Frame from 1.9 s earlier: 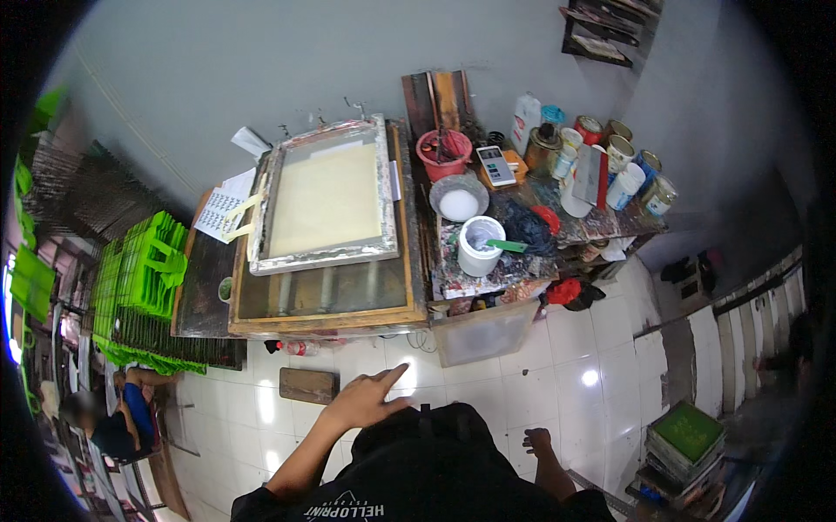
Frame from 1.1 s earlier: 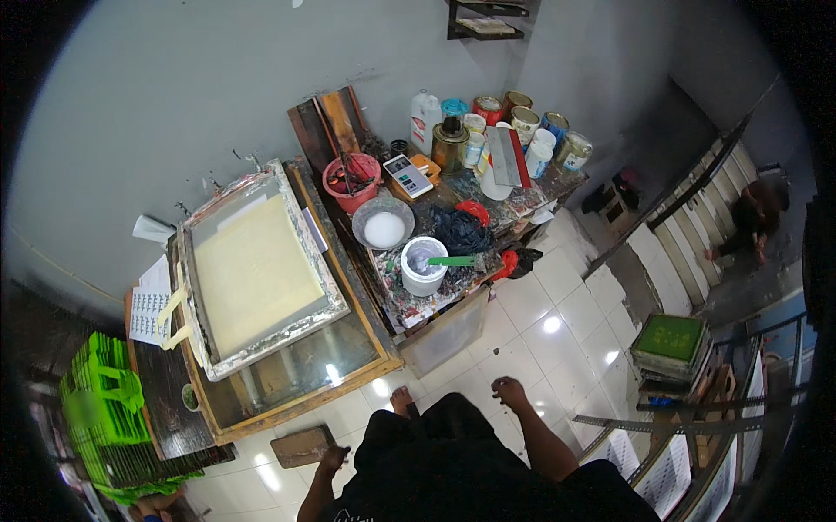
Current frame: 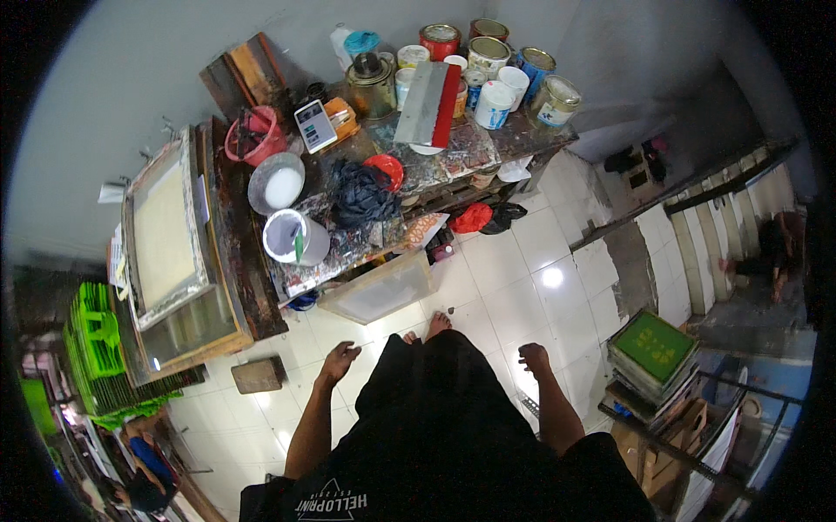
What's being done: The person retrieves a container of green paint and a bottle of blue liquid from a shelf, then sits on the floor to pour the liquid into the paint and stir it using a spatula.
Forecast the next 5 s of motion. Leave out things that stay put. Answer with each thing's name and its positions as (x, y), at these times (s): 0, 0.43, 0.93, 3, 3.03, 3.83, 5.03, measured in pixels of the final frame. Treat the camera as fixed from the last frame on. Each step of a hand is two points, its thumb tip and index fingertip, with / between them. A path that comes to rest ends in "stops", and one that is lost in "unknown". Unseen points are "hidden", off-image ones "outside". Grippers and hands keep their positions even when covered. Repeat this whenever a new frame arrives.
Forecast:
wooden screen printing frame: (381, 290) (381, 290) (382, 290) (526, 209) stops
left hand: (357, 350)/(352, 345) (363, 391)/(361, 392) (340, 459)/(342, 461) (428, 420)/(421, 425) (428, 422)/(422, 428) (386, 441)/(392, 438) (317, 349)/(313, 346)
right hand: (521, 351)/(518, 352) (500, 325)/(505, 320) (393, 274)/(387, 264) (509, 280)/(505, 261) (506, 281)/(502, 263) (408, 322)/(400, 305) (319, 272)/(309, 257)

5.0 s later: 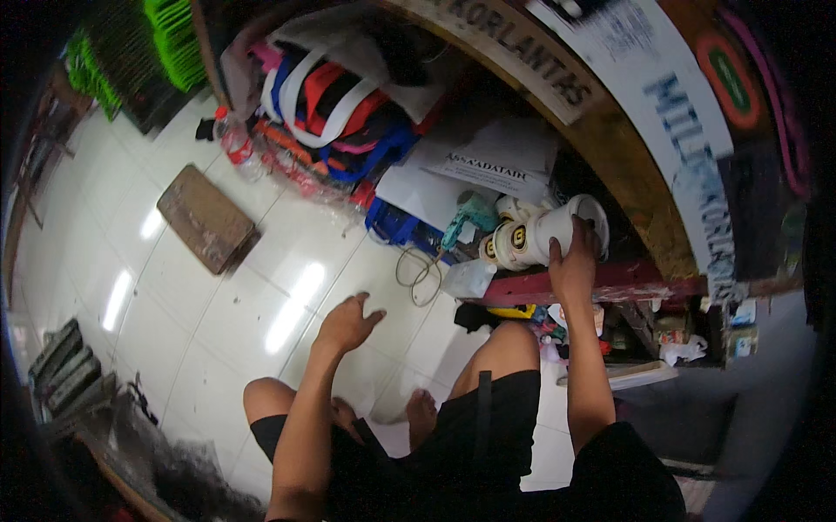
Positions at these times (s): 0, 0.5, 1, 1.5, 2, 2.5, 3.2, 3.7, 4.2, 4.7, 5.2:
yellow jerrycan: hidden hidden (666, 258) (666, 258) (666, 258) (649, 245) (661, 292) (593, 406) (581, 352) (590, 356) (590, 356)
dark jerrycan: hidden hidden hidden hidden (666, 260) (666, 260) (666, 260) (666, 260) (666, 260) (666, 260) (638, 320)
left hand: (380, 309)/(363, 294) (375, 295)/(362, 273) (385, 284)/(378, 265) (479, 290)/(476, 261) (629, 290)/(627, 249) (623, 282)/(622, 256) (632, 287)/(624, 255) (625, 282)/(618, 240) (625, 280)/(625, 249) (625, 284)/(623, 256) (625, 285)/(624, 258)
right hand: (557, 243)/(575, 216) (537, 233)/(563, 208) (554, 283)/(570, 268) (635, 303)/(644, 303) (650, 273)/(668, 292) (676, 215)/(690, 215) (687, 282)/(683, 284) (608, 387)/(606, 393) (580, 356)/(577, 360) (643, 323)/(643, 322) (681, 199)/(689, 199)

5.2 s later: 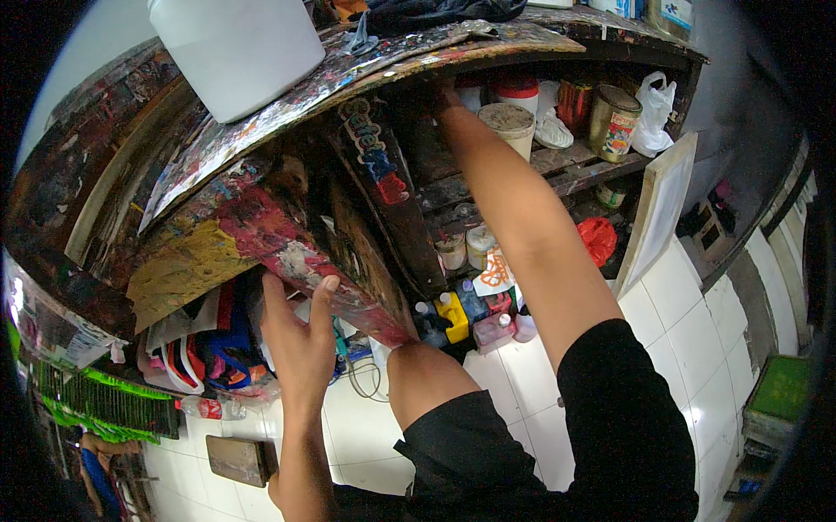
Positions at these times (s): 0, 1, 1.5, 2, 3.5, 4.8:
dark jerrycan: (510, 214) (611, 335) (596, 293) (591, 302) stops
white tub of green paint: hidden hidden hidden hidden (451, 187) (326, 452)
red lid with green paint stains: hidden hidden hidden hidden (456, 131) (316, 429)
left hand: (328, 280)/(298, 265) (315, 280)/(289, 260) (322, 280)/(295, 260) (336, 279)/(299, 265) (351, 264)/(302, 266) (314, 448)/(324, 423)
right hand: (405, 61)/(413, 46) (611, 311)/(619, 315) (611, 286)/(617, 289) (528, 180)/(530, 166) (454, 166)/(467, 102) (302, 455)/(287, 429)

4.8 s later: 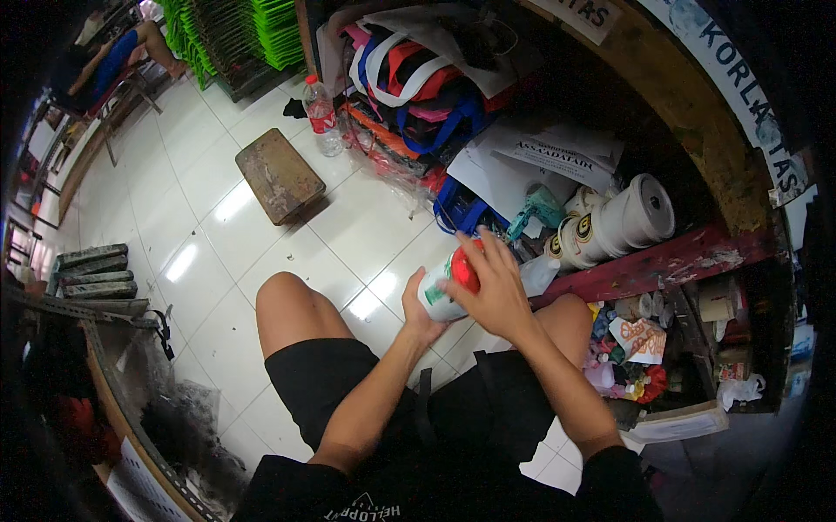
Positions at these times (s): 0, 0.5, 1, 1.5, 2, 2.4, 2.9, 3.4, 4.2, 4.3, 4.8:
white tub of green paint: (443, 290) (446, 296) (443, 290) (442, 302) (454, 283) (455, 279) (453, 290) (427, 273) stops
red lid with green paint stains: (466, 266) (467, 279) (470, 272) (522, 256) (523, 266) (538, 267) (581, 301) (626, 343) (783, 382) hidden (801, 327)
left hand: (417, 268)/(451, 263) (423, 272)/(454, 270) (423, 267)/(461, 265) (419, 270)/(457, 267) (425, 271)/(471, 272) (423, 267)/(470, 266) (419, 264)/(463, 262) (408, 262)/(448, 261) (405, 263)/(446, 268) stops
right hand: (450, 276)/(465, 241) (454, 295)/(464, 254) (454, 297)/(472, 240) (559, 240)/(514, 230) (564, 258)/(524, 243) (578, 263)/(538, 242) (623, 301)/(582, 269) (655, 356)/(637, 324) (785, 398)/(785, 374) unknown

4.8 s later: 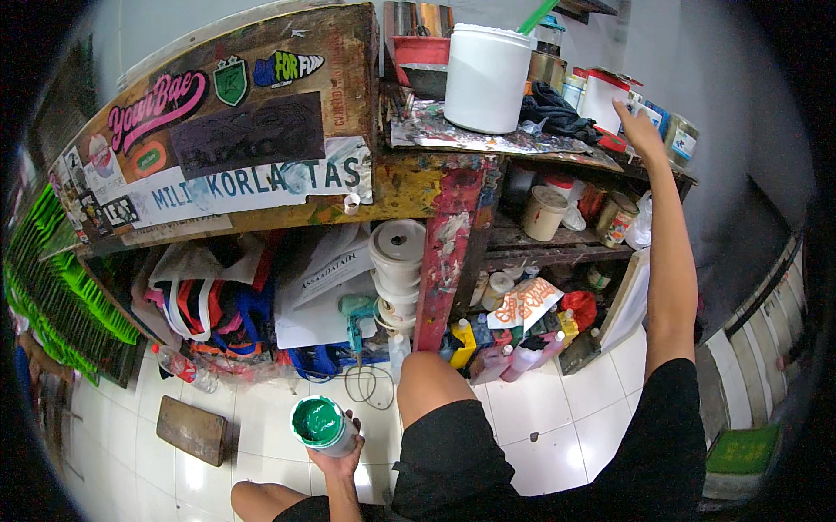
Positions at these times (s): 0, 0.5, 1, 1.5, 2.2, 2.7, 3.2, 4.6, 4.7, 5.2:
white tub of green paint: (323, 425) (332, 422) (336, 416) (355, 408) (351, 410) (355, 416) (376, 439) (378, 433) stops
green spatula: (534, 18) (518, 4) outside (565, 143) (409, 329) (357, 394) (379, 434) (386, 424) stops
left hand: (303, 432)/(331, 412) (311, 426)/(339, 407) (314, 420)/(343, 404) (329, 413)/(357, 399) (319, 413)/(343, 396) (314, 417)/(343, 396) (349, 441)/(367, 432) (394, 444)/(356, 435) stops
right hand: (613, 96)/(634, 102) outside outside (653, 121)/(640, 129) (441, 268)/(433, 278) (341, 404)/(344, 395) (385, 433)/(386, 426) (385, 430)/(386, 428) (386, 423)/(386, 420) (393, 426)/(394, 424)

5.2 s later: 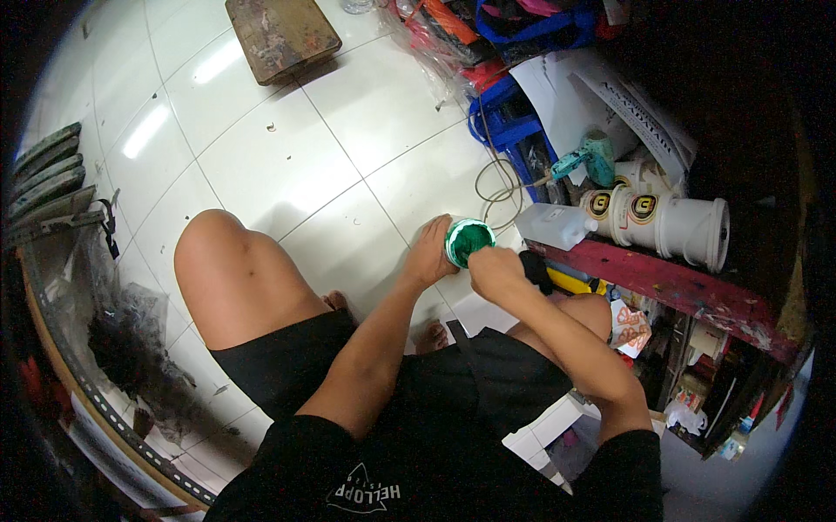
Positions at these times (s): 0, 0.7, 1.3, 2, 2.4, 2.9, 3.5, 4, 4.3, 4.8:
green spatula: (475, 249) (474, 255) (486, 246) (488, 244) (488, 242) (486, 239) (478, 250) (476, 240) (472, 246) (490, 240)
right hand: (487, 262)/(488, 259) (482, 273)/(482, 267) (500, 256)/(505, 254) (503, 254)/(508, 253) (493, 251)/(495, 249) (501, 246)/(506, 241) (497, 258)/(501, 257) (487, 250)/(492, 248) (488, 260)/(489, 257) (492, 243)/(495, 242)

